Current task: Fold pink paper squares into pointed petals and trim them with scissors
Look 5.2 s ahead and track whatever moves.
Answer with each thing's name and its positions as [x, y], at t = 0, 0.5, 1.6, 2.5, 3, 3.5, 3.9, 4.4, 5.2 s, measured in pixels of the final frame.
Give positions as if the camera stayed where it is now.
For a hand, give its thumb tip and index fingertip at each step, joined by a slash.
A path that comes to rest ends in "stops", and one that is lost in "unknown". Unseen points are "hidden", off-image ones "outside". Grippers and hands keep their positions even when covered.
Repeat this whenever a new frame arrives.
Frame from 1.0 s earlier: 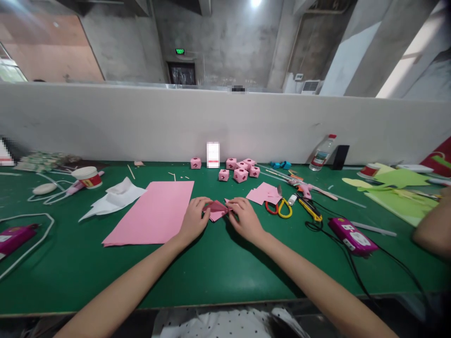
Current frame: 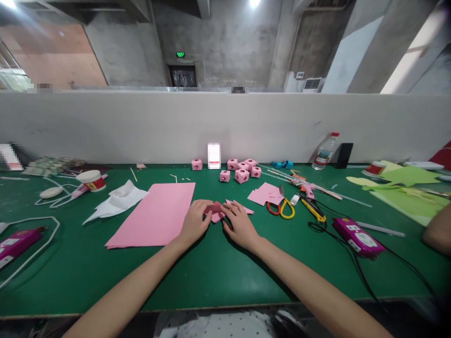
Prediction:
folded pink paper square: [216, 208] [217, 208] [220, 213] [219, 209] [224, 214] [224, 213] [229, 208] stops
left hand: [211, 211]/[216, 206] [210, 212]/[218, 207] [215, 211]/[216, 211] [218, 209]/[215, 214] [221, 213]/[221, 209] [225, 216]/[226, 211] [221, 216]/[221, 219] [223, 217]/[223, 222] [225, 218]/[225, 224]
right hand: [226, 222]/[220, 208] [225, 223]/[218, 212] [227, 214]/[225, 208] [227, 211]/[222, 211] [229, 209]/[221, 213] [227, 211]/[223, 218] [232, 206]/[230, 214] [229, 209]/[231, 215] [226, 210]/[229, 215]

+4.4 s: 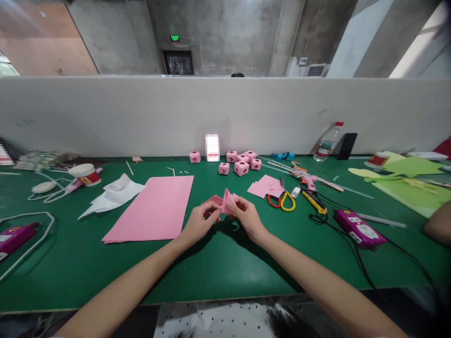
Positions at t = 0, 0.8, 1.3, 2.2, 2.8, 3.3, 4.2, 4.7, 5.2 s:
left hand: [222, 211]/[222, 216] [224, 212]/[224, 217] [222, 211]/[218, 218] [219, 209]/[217, 215] [218, 209]/[218, 214] [223, 212]/[219, 216] [218, 208]/[214, 213] [218, 208]/[214, 212] [227, 214]/[225, 215]
right hand: [228, 202]/[230, 208] [225, 204]/[228, 209] [223, 210]/[219, 210] [223, 210]/[221, 209] [223, 210]/[221, 209] [222, 212]/[221, 210] [226, 209]/[228, 211] [226, 209]/[228, 211] [223, 207]/[224, 211]

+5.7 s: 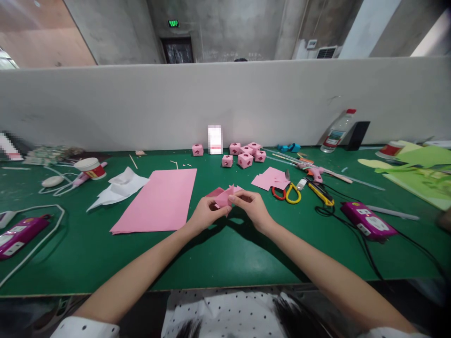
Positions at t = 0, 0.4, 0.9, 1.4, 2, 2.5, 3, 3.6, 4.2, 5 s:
folded pink paper square: [224, 198] [224, 203] [226, 199] [225, 196] [224, 193] [229, 199] [231, 206] [230, 209] stops
left hand: [232, 208]/[228, 213] [234, 213]/[228, 216] [230, 210]/[231, 205] [227, 205]/[229, 199] [225, 202]/[226, 194] [225, 205]/[222, 207] [226, 202]/[222, 204] [222, 197]/[217, 204] [223, 199]/[217, 202] [224, 201]/[222, 205]
right hand: [229, 198]/[229, 200] [233, 194]/[233, 197] [239, 191]/[240, 198] [240, 191]/[236, 192] [245, 183]/[236, 187] [227, 208]/[228, 206] [225, 213]/[227, 214] [223, 216]/[229, 217] stops

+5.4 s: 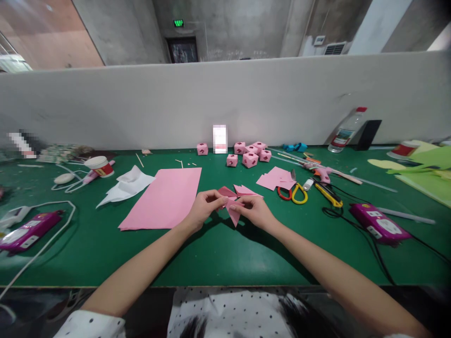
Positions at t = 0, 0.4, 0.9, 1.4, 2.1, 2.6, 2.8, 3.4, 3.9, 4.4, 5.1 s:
folded pink paper square: [233, 209] [233, 209] [233, 209] [232, 211] [231, 212] [232, 210] [231, 209] [230, 207] [230, 198] stops
left hand: [229, 198]/[225, 205] [229, 197]/[224, 205] [229, 197]/[222, 204] [208, 181]/[210, 197] [225, 196]/[218, 206] [229, 201]/[224, 205] [229, 200]/[222, 206] [226, 196]/[219, 203] [232, 205]/[226, 208] [231, 207]/[230, 208] [231, 208]/[225, 212]
right hand: [230, 207]/[233, 211] [230, 206]/[231, 210] [230, 206]/[229, 208] [229, 208]/[234, 214] [228, 209]/[232, 213] [229, 207]/[233, 211] [229, 207]/[231, 210] [229, 208]/[231, 210] [235, 199]/[235, 201] [234, 207]/[232, 206] [248, 191]/[246, 193]

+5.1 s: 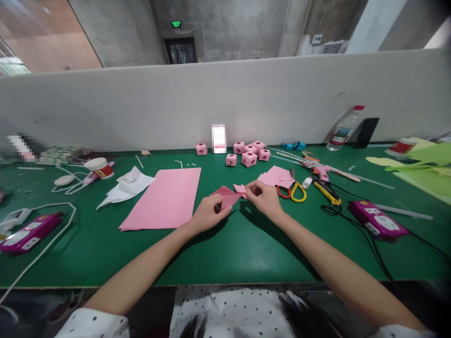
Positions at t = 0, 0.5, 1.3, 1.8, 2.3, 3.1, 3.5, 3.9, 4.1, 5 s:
left hand: [231, 208]/[225, 212] [230, 206]/[230, 205] [228, 206]/[232, 201] [228, 207]/[233, 203] [225, 205]/[226, 206] [226, 207]/[221, 209] [223, 202]/[221, 204] [218, 194]/[220, 197] [229, 207]/[229, 208] [229, 202]/[228, 204]
right hand: [247, 190]/[246, 192] [239, 199]/[236, 198] [247, 192]/[247, 194] [233, 206]/[239, 211] [235, 205]/[240, 210] [235, 208]/[243, 212] [235, 206]/[244, 211] [237, 205]/[246, 211] [236, 207]/[242, 212] [237, 204]/[241, 209]

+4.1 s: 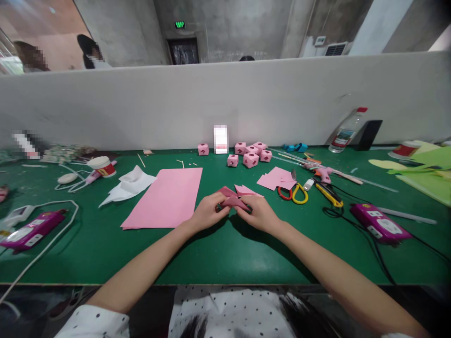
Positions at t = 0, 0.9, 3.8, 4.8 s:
right hand: [237, 207]/[243, 213] [238, 204]/[243, 209] [235, 198]/[230, 181] [242, 196]/[241, 199]

